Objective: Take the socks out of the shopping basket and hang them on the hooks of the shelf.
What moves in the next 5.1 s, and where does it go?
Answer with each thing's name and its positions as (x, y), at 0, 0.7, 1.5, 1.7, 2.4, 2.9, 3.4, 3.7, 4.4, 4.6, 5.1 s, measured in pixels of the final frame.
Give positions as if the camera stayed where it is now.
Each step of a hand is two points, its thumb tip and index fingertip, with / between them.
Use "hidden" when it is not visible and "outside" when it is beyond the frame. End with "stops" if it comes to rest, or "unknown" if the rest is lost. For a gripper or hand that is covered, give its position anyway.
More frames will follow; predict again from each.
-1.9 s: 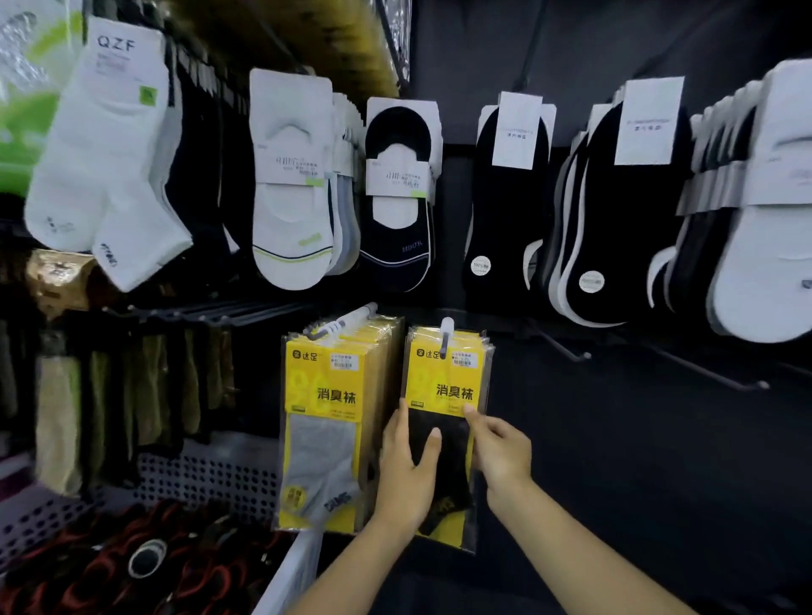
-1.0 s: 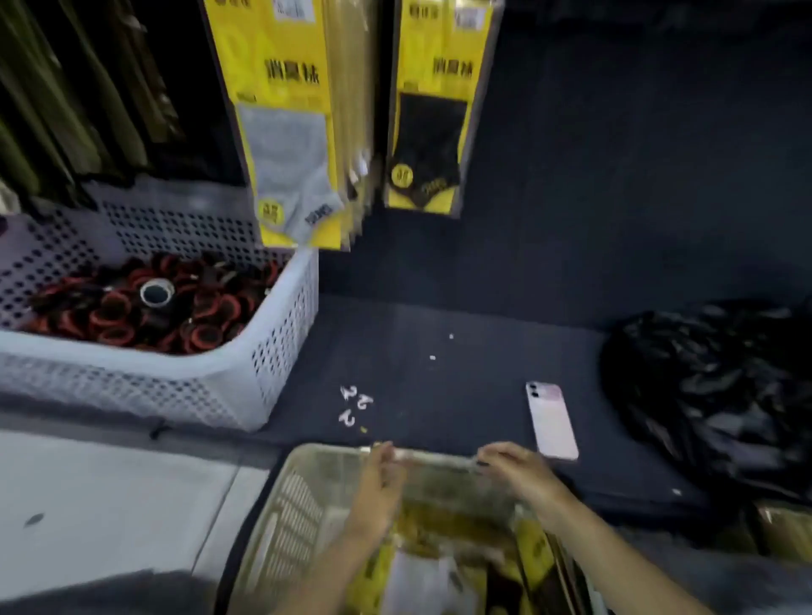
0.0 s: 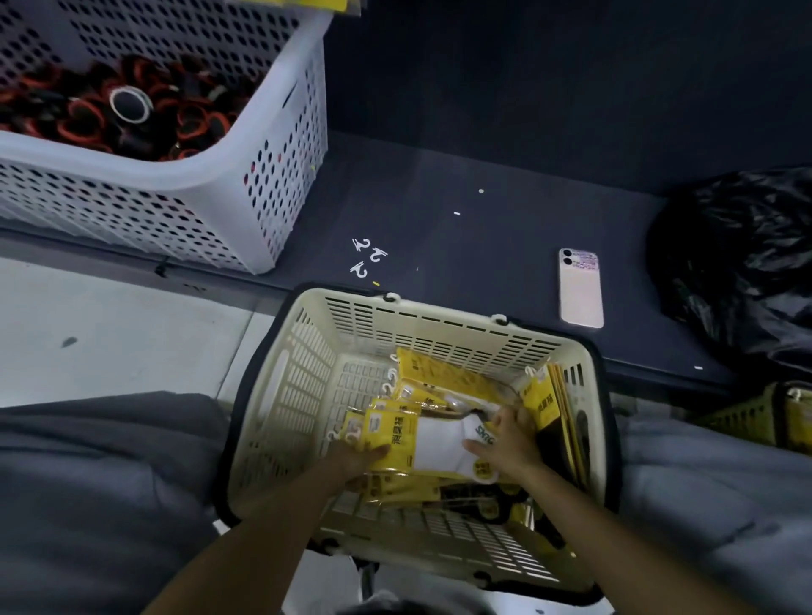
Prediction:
white socks in yellow pack, green logo: (429, 444) (447, 445) hidden hidden hidden hidden hidden hidden hidden hidden hidden
black socks in yellow pack, red logo: hidden hidden (449, 122) outside hidden hidden outside outside outside outside hidden
left hand: (390, 447)/(376, 451) (416, 413)/(411, 371) (547, 120)/(503, 88) outside unknown
right hand: (464, 439)/(490, 421) (439, 424)/(439, 377) outside outside outside outside outside outside outside outside outside

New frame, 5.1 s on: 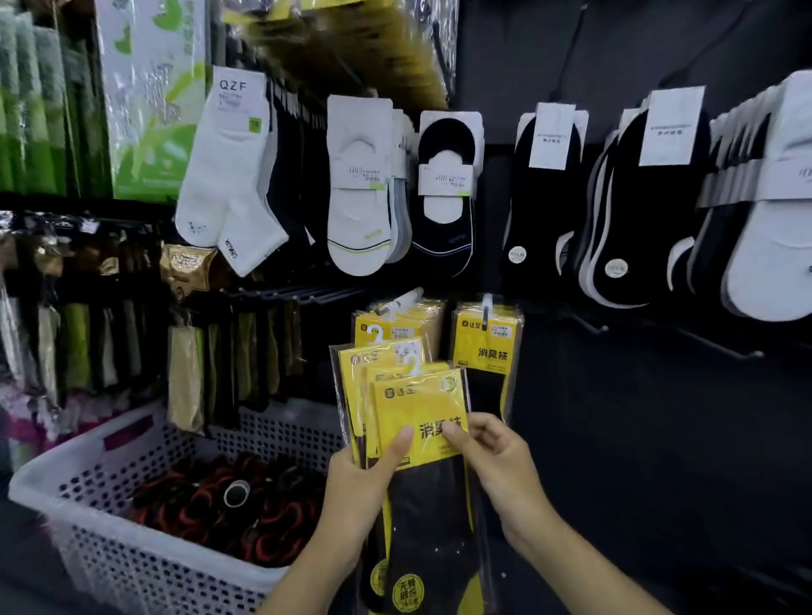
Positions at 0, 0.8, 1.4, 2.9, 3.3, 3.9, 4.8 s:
black socks in yellow pack: (429, 488) (479, 433) (480, 383) hidden hidden hidden hidden
black socks in yellow pack, gold emblem: (387, 361) (365, 447) (382, 466) (480, 387) (491, 350) hidden hidden
black socks in yellow pack: (353, 393) (303, 369) (325, 391) (389, 468) (435, 476) (492, 440) (472, 446)
left hand: (411, 433)/(410, 427) (341, 389)/(320, 435) (368, 408)/(373, 446) (377, 423)/(362, 477) (429, 430)/(442, 436) (457, 409)/(449, 382) (437, 541)/(434, 521)
right hand: (442, 427)/(443, 423) (499, 373)/(502, 377) (499, 391)/(496, 396) (517, 374)/(527, 378) (463, 408)/(452, 412) (512, 381)/(510, 381) (526, 589)/(520, 588)

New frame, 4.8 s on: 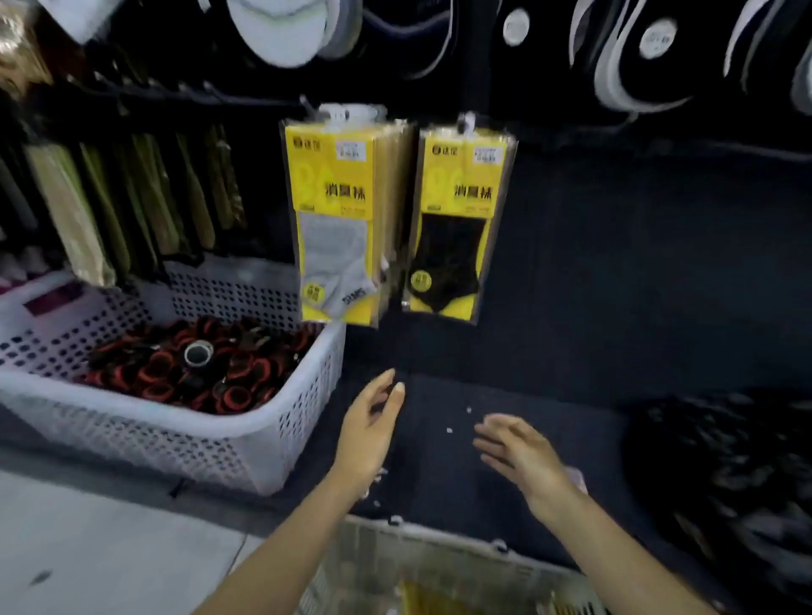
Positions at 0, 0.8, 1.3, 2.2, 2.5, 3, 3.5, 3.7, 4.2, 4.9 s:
black socks in yellow pack: hidden hidden hidden outside outside outside outside outside (451, 614) (459, 391)
white socks in yellow pack, green logo: hidden hidden hidden outside outside outside outside outside (444, 444) (457, 177)
left hand: (400, 386)/(398, 369) outside/(400, 587) outside outside outside outside outside outside (434, 520)/(362, 444) (426, 315)/(394, 282)
right hand: (488, 423)/(482, 423) outside outside outside outside (448, 546)/(466, 564) outside outside (448, 573)/(455, 554) (487, 341)/(504, 326)

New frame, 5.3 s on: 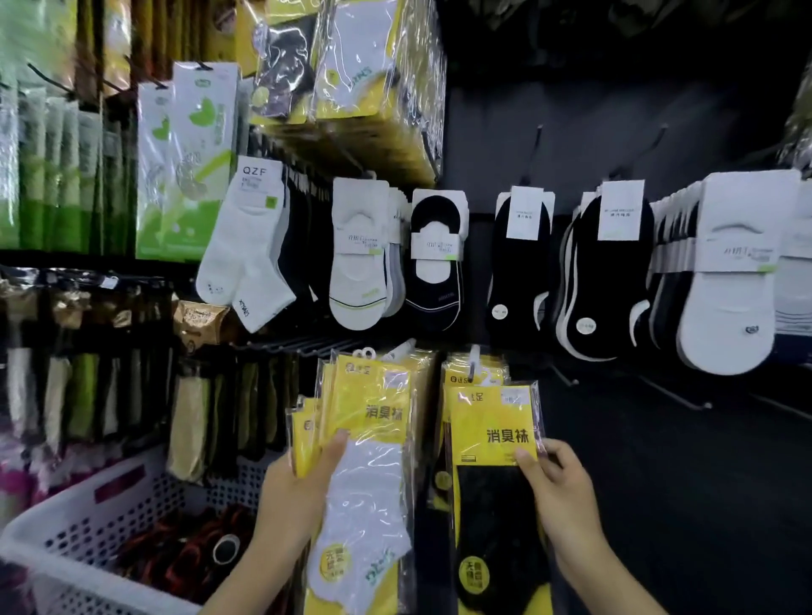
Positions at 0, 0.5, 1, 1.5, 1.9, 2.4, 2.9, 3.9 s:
black socks in yellow pack: (499, 501) (476, 456) (494, 406) hidden hidden hidden hidden hidden
white socks in yellow pack, green logo: (365, 482) (369, 460) (436, 505) (484, 500) (468, 489) (470, 449) (470, 449) hidden
dark socks in yellow pack: hidden hidden hidden (373, 491) (350, 476) (401, 520) (479, 529) (473, 430)
black socks in yellow pack, red logo: hidden hidden hidden (316, 446) (288, 432) (351, 461) (393, 532) (408, 553)
black socks in yellow pack, red logo: hidden hidden hidden hidden hidden hidden (389, 417) (375, 453)
left hand: (342, 434)/(342, 463) (350, 416)/(340, 461) (419, 464)/(418, 471) (352, 433)/(339, 488) (328, 422)/(321, 473) (384, 454)/(395, 466) (387, 450)/(399, 467) (405, 461)/(400, 455)
right hand: (515, 450)/(517, 450) (501, 438)/(505, 447) (462, 436)/(466, 429) (506, 429)/(506, 427) (485, 422)/(489, 430) (479, 439)/(468, 441) (506, 435)/(498, 433) (466, 452)/(460, 455)

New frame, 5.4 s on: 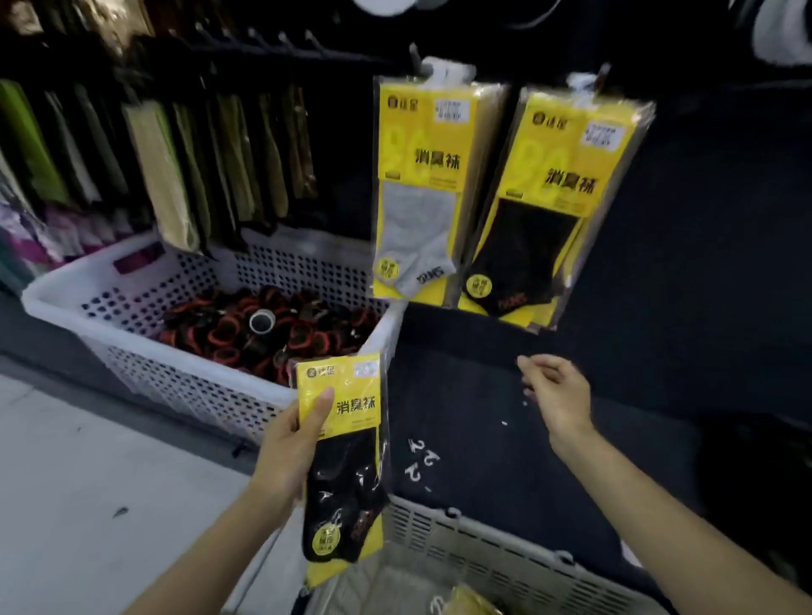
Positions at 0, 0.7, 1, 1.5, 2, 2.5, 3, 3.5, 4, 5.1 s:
black socks in yellow pack, red logo: (343, 463) (330, 519) (329, 524) (410, 525) (467, 550) (499, 584) (491, 589) (461, 572) (482, 551) (539, 241)
small white plastic hanger hook: (430, 457) (428, 450) (435, 449) (516, 438) (691, 509) (655, 534) (626, 537) (633, 539) (606, 481) (664, 8)
left hand: (333, 389)/(348, 400) (323, 437)/(344, 444) (322, 441)/(341, 456) (412, 432)/(428, 444) (513, 486)/(529, 489) (556, 536)/(571, 527) (549, 535)/(565, 536) (540, 518)/(550, 524) (530, 485)/(537, 488) (548, 173)/(511, 150)
right hand: (520, 358)/(526, 361) (423, 459)/(434, 452) (431, 460)/(438, 456) (514, 435)/(507, 427) (636, 446)/(606, 441) (597, 484)/(587, 484) (581, 490)/(567, 495) (578, 482)/(574, 480) (589, 476)/(569, 453) (610, 159)/(619, 166)

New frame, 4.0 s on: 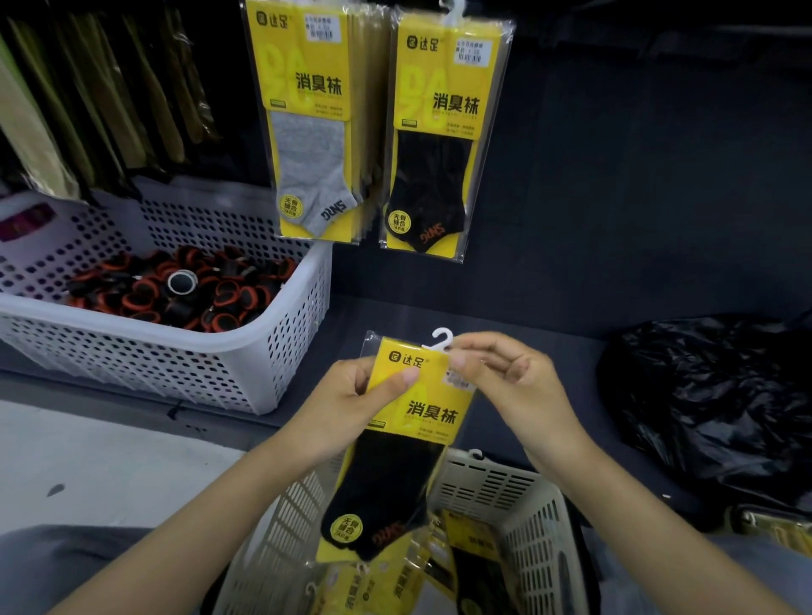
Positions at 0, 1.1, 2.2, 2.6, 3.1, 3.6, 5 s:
black socks in yellow pack, red logo: (400, 450) (441, 205) (447, 138) stops
small white plastic hanger hook: (439, 339) outside hidden hidden hidden hidden hidden
black socks in yellow pack, orange logo: (480, 564) hidden (462, 590) (430, 603) outside (420, 470) (557, 181)
plain white socks in yellow pack: hidden hidden hidden hidden hidden (378, 490) (430, 159)
left hand: (413, 374)/(427, 380) (416, 95)/(388, 75) outside (373, 565)/(360, 567) (369, 601)/(370, 588) (389, 435)/(394, 423) outside/(422, 16)
right hand: (455, 356)/(445, 344) (475, 82)/(484, 90) (463, 577)/(460, 565) (434, 594)/(439, 571) (422, 614)/(430, 573) (431, 467)/(434, 434) (607, 106)/(603, 126)

